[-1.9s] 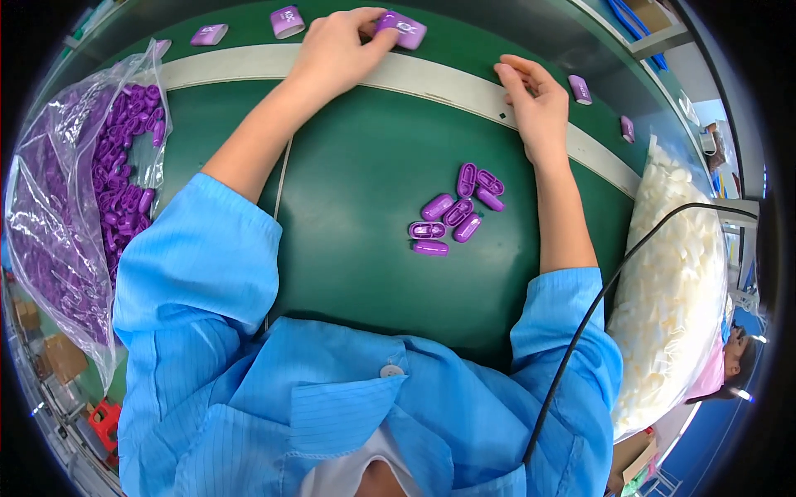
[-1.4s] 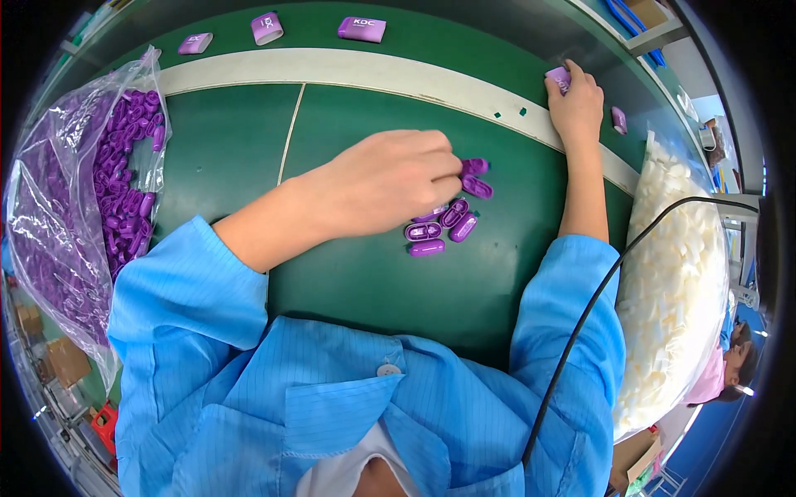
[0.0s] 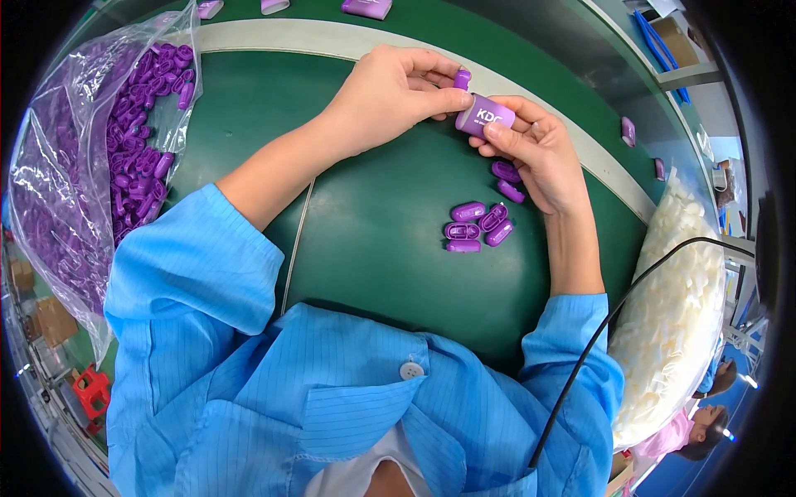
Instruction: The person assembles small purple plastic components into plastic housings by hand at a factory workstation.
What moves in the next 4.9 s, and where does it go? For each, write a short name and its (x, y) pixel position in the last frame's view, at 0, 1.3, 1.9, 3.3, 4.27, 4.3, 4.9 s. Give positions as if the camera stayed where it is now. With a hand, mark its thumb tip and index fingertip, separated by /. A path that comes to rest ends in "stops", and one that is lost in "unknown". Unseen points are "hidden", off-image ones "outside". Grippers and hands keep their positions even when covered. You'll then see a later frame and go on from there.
purple KDC housing: (485, 118) (487, 106) (451, 25) outside stops
purple KDC housing: (628, 130) (628, 130) (606, 92) (473, 149) (493, 114) stops
small purple cap: (510, 191) (510, 191) (510, 191) (433, 64) (462, 96) stops
left hand: (463, 101)/(462, 81) (459, 116)/(467, 78) (447, 41)/(451, 19) (439, 81)/(441, 75) (459, 111)/(462, 96) stops
right hand: (489, 126)/(479, 102) (480, 115)/(493, 94) (597, 85)/(606, 85) (478, 144)/(472, 136) (491, 126)/(487, 105) stops

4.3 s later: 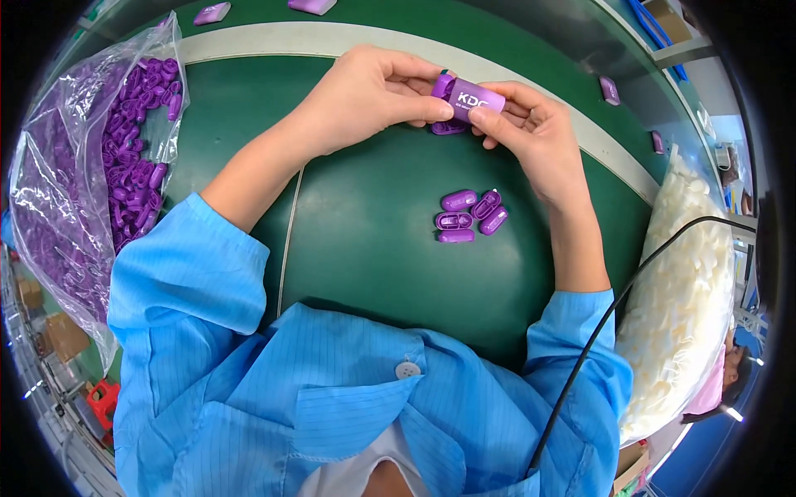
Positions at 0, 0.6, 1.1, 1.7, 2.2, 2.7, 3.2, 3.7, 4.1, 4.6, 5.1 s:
purple KDC housing: (475, 101) (472, 100) (475, 99) (470, 96) (457, 65) (382, 5) stops
purple KDC housing: (608, 89) (608, 89) (608, 89) (608, 89) (608, 89) (555, 51) (491, 85) (488, 87) (479, 97) (478, 100) (476, 103)
small purple cap: (443, 86) (446, 88) (451, 90) (442, 81) (434, 54) (363, 3) (363, 3) hidden hidden hidden hidden
small purple cap: (448, 127) (448, 127) (448, 127) (448, 127) (448, 127) (448, 127) (449, 95) (455, 87) (449, 76) (448, 89) (451, 94)
left hand: (443, 102)/(448, 85) (442, 99)/(445, 89) (443, 116)/(446, 70) (443, 92)/(453, 55) (441, 53)/(443, 35) (437, 62)/(439, 39) (454, 114)/(451, 93) (453, 106)/(459, 83) (447, 94)/(453, 76) (455, 107)/(458, 77) (448, 101)/(451, 80)
right hand: (474, 113)/(471, 93) (472, 115)/(468, 90) (470, 115)/(476, 90) (465, 110)/(466, 85) (485, 70)/(491, 50) (551, 47)/(562, 44) (507, 91)/(491, 80) (497, 95)/(487, 78) (479, 106)/(481, 84) (477, 111)/(482, 83) (480, 113)/(479, 85)

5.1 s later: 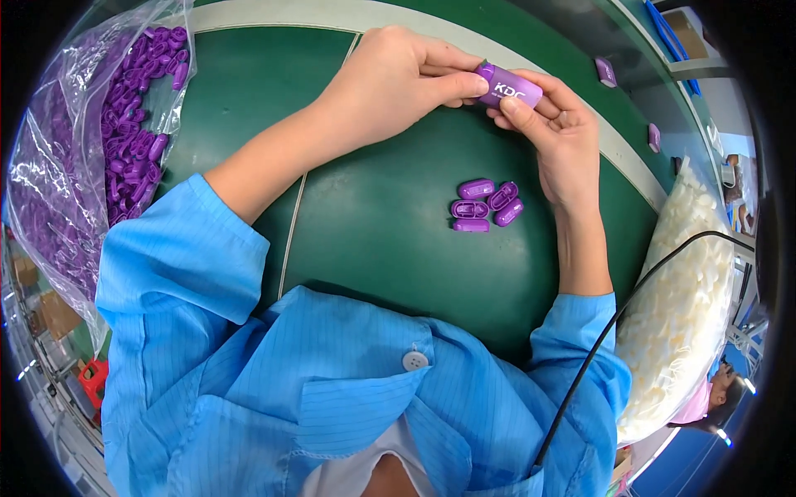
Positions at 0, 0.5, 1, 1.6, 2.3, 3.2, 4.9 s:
purple KDC housing: (510, 89) (502, 86) (418, 136) outside outside stops
purple KDC housing: (604, 72) (604, 72) (604, 72) (604, 72) (604, 72) (604, 72) (502, 20)
small purple cap: (484, 77) (473, 75) hidden hidden outside stops
handful of purple caps: hidden hidden hidden hidden (151, 61) (452, 104) (452, 134)
left hand: (472, 85)/(476, 64) (456, 27)/(476, 40) (433, 24)/(483, 113) outside (187, 28)/(156, 24) (492, 109)/(475, 68) (463, 29)/(469, 15)
right hand: (504, 101)/(504, 72) (501, 92)/(485, 84) (430, 146)/(419, 142) (478, 149)/(486, 90) (409, 162)/(411, 122) (529, 79)/(507, 61) (515, 35)/(500, 31)

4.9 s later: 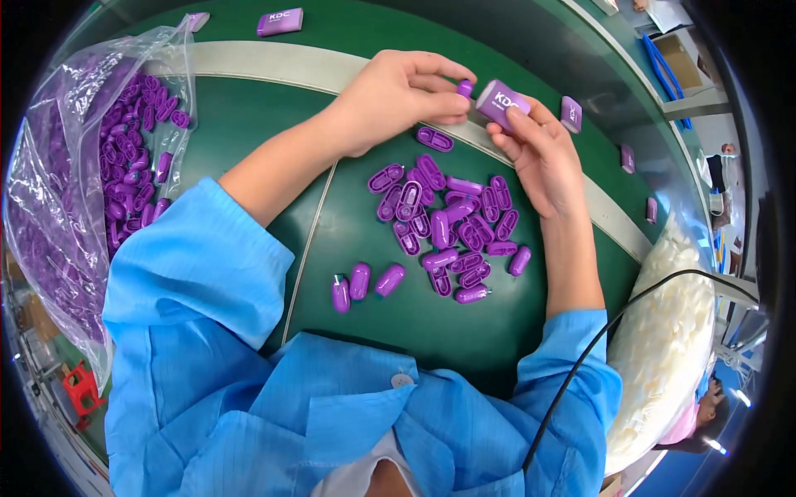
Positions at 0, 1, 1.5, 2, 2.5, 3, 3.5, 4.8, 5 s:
purple KDC housing: (502, 104) (485, 117) (480, 84) (370, 32) stops
purple KDC housing: (571, 113) (571, 113) (571, 113) (523, 100) (484, 115) (480, 119) (475, 124) (402, 45) (402, 45)
purple KDC housing: (627, 158) (627, 158) (627, 158) (627, 158) (627, 158) (627, 158) (627, 158) (498, 122) (491, 126)
small purple cap: (464, 88) (464, 99) (460, 68) (409, 35) (409, 35) hidden hidden hidden hidden
small purple cap: (434, 138) (434, 138) (434, 138) (434, 138) (446, 106) (451, 97) (447, 113) (383, 40) (383, 40)
left hand: (462, 101)/(470, 81) (458, 122)/(465, 92) (454, 81)/(456, 62) (418, 108)/(435, 80) (448, 119)/(448, 102) (448, 110)/(451, 89) (447, 132)/(452, 100) (392, 175)/(392, 160) (398, 139)/(392, 123)
right hand: (513, 106)/(498, 99) (487, 131)/(490, 105) (494, 89)/(493, 74) (518, 99)/(538, 84) (485, 120)/(482, 105) (483, 122)/(483, 105) (476, 133)/(481, 110) (504, 121)/(490, 106) (495, 124)/(482, 109)

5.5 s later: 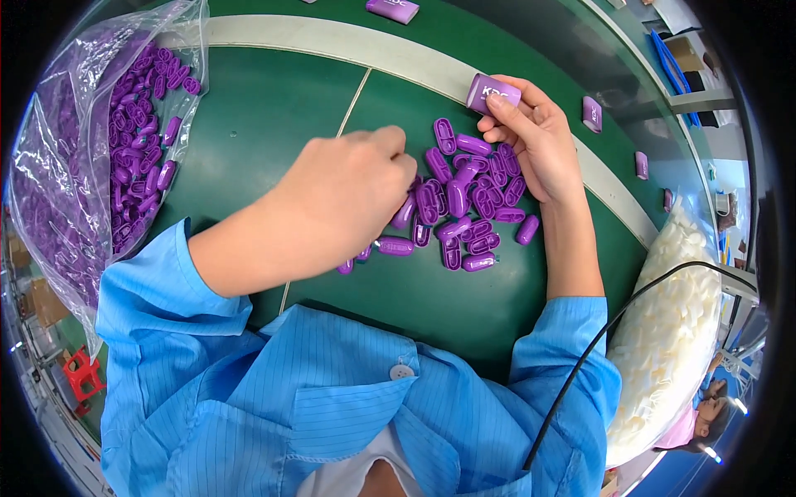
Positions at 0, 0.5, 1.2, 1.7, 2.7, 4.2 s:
purple KDC housing: (494, 96) (499, 89) (501, 92) (500, 87) outside outside
purple KDC housing: (592, 113) (592, 113) (592, 113) (592, 113) (503, 96) (486, 99)
small purple cap: hidden (470, 71) (477, 79) (478, 73) (405, 12) (405, 12)
small purple cap: (444, 135) (444, 135) (444, 135) (447, 118) (452, 84) (465, 87)
left hand: (397, 191)/(402, 167) (466, 84)/(472, 64) (472, 93)/(475, 76) (472, 92)/(472, 67) (443, 103)/(465, 86) (457, 99)/(468, 79)
right hand: (494, 97)/(484, 81) (499, 95)/(493, 80) (496, 100)/(497, 78) (490, 93)/(495, 71) (513, 101)/(505, 88) (484, 113)/(485, 87)

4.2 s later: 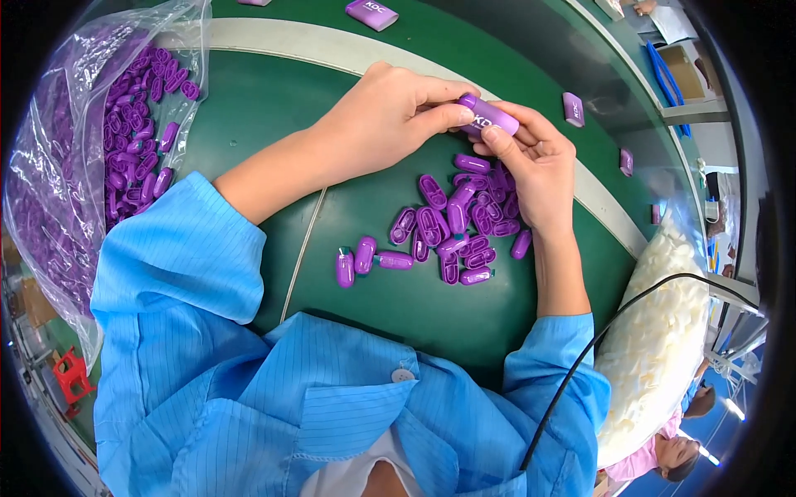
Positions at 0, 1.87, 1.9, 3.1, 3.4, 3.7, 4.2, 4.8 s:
purple KDC housing: (490, 118) (417, 19) (417, 19) (417, 19) (417, 19) (417, 19) (417, 19) hidden
purple KDC housing: (573, 109) (510, 114) (510, 114) (493, 109) (491, 116) (500, 120) (460, 40) (404, 20)
purple KDC housing: (626, 162) (626, 162) (626, 162) (626, 162) (626, 162) (626, 162) (555, 83) (553, 101)
small purple cap: (471, 163) (462, 133) (457, 129) (470, 90) (471, 101) hidden hidden hidden
left hand: (460, 115)/(470, 94) (439, 138)/(450, 118) (440, 133)/(451, 112) (468, 103)/(472, 88) (469, 115)/(474, 85) (473, 126)/(478, 100) (458, 31)/(444, 13) (418, 198)/(455, 180)
right hand: (485, 129)/(486, 102) (516, 115)/(510, 104) (514, 117)/(508, 105) (490, 124)/(494, 102) (488, 125)/(488, 103) (489, 130)/(497, 108) (557, 76)/(567, 70) (549, 103)/(561, 92)

